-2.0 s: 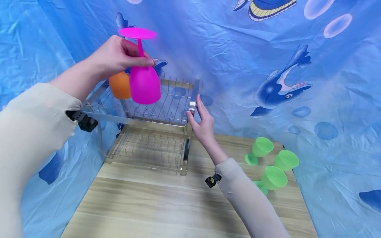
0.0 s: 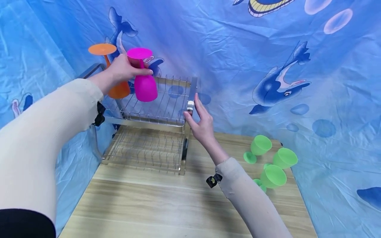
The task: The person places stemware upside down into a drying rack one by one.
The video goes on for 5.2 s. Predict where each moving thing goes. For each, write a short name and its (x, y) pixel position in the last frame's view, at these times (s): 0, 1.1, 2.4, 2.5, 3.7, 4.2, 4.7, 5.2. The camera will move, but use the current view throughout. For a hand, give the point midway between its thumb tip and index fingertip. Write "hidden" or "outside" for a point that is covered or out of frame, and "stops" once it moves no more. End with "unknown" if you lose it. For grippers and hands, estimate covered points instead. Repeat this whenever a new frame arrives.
green plastic wine glass: (269, 179) (269, 179) (269, 179) (269, 179) (269, 179) (269, 175) (254, 161) (229, 158)
left hand: (144, 64) (129, 99) (153, 155) (155, 159) (170, 178) (171, 180) (176, 176) (195, 167)
right hand: (187, 103) (199, 105) (276, 164) (278, 168) (275, 178) (273, 176) (260, 162) (239, 159)

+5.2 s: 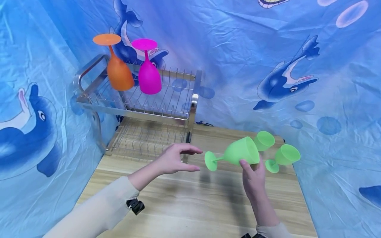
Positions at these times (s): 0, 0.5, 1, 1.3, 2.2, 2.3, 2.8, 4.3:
green plastic wine glass: (235, 154) (220, 152) (214, 151) (213, 150) (204, 150) (202, 151) (198, 152) (203, 152)
left hand: (197, 162) (203, 157) (201, 158) (199, 158) (191, 157) (189, 157) (184, 155) (184, 178)
right hand: (242, 155) (226, 154) (220, 152) (219, 152) (226, 153) (226, 154) (216, 151) (220, 155)

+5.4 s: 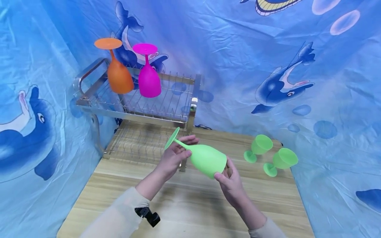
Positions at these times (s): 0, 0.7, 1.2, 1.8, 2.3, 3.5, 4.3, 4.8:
green plastic wine glass: (201, 156) (198, 155) (192, 156) (173, 140) (168, 86) (177, 73) (178, 80) (177, 81)
left hand: (191, 144) (195, 144) (187, 143) (175, 126) (174, 70) (181, 60) (179, 71) (179, 72)
right hand: (212, 164) (208, 165) (201, 169) (214, 128) (196, 100) (190, 98) stops

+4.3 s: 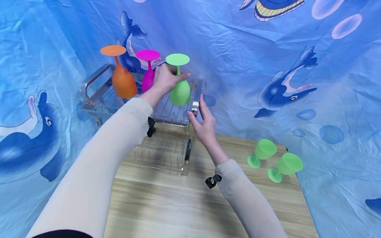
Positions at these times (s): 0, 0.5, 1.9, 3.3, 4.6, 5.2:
left hand: (180, 75) (181, 76) (162, 91) (149, 148) (167, 164) (165, 166)
right hand: (192, 103) (191, 103) (191, 103) (262, 145) (266, 147) (266, 148)

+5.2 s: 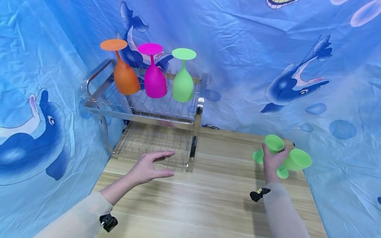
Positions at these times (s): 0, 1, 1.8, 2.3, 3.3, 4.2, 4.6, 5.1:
green plastic wine glass: (270, 147) (257, 147) (237, 159) (231, 158) (216, 159) (208, 160) (208, 160) (217, 156)
left hand: (170, 165) (191, 169) (217, 164) (218, 162) (203, 162) (194, 160) (194, 159) (194, 156)
right hand: (273, 145) (263, 147) (250, 159) (244, 159) (242, 160) (226, 161) (226, 162) (234, 158)

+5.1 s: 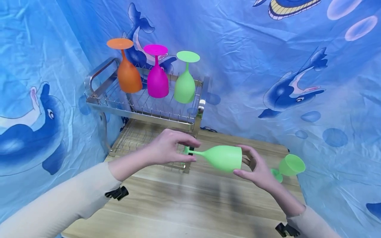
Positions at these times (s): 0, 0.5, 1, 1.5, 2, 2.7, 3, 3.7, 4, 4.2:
green plastic wine glass: (217, 157) (226, 149) (222, 147) (220, 151) (215, 152) (208, 147) (197, 143) (173, 114) (155, 90) (146, 78)
left hand: (195, 155) (198, 176) (206, 146) (214, 140) (215, 140) (205, 133) (198, 131) (178, 102) (163, 79) (152, 66)
right hand: (233, 159) (240, 155) (237, 156) (231, 161) (226, 162) (224, 162) (229, 148) (205, 106) (200, 102) (199, 101)

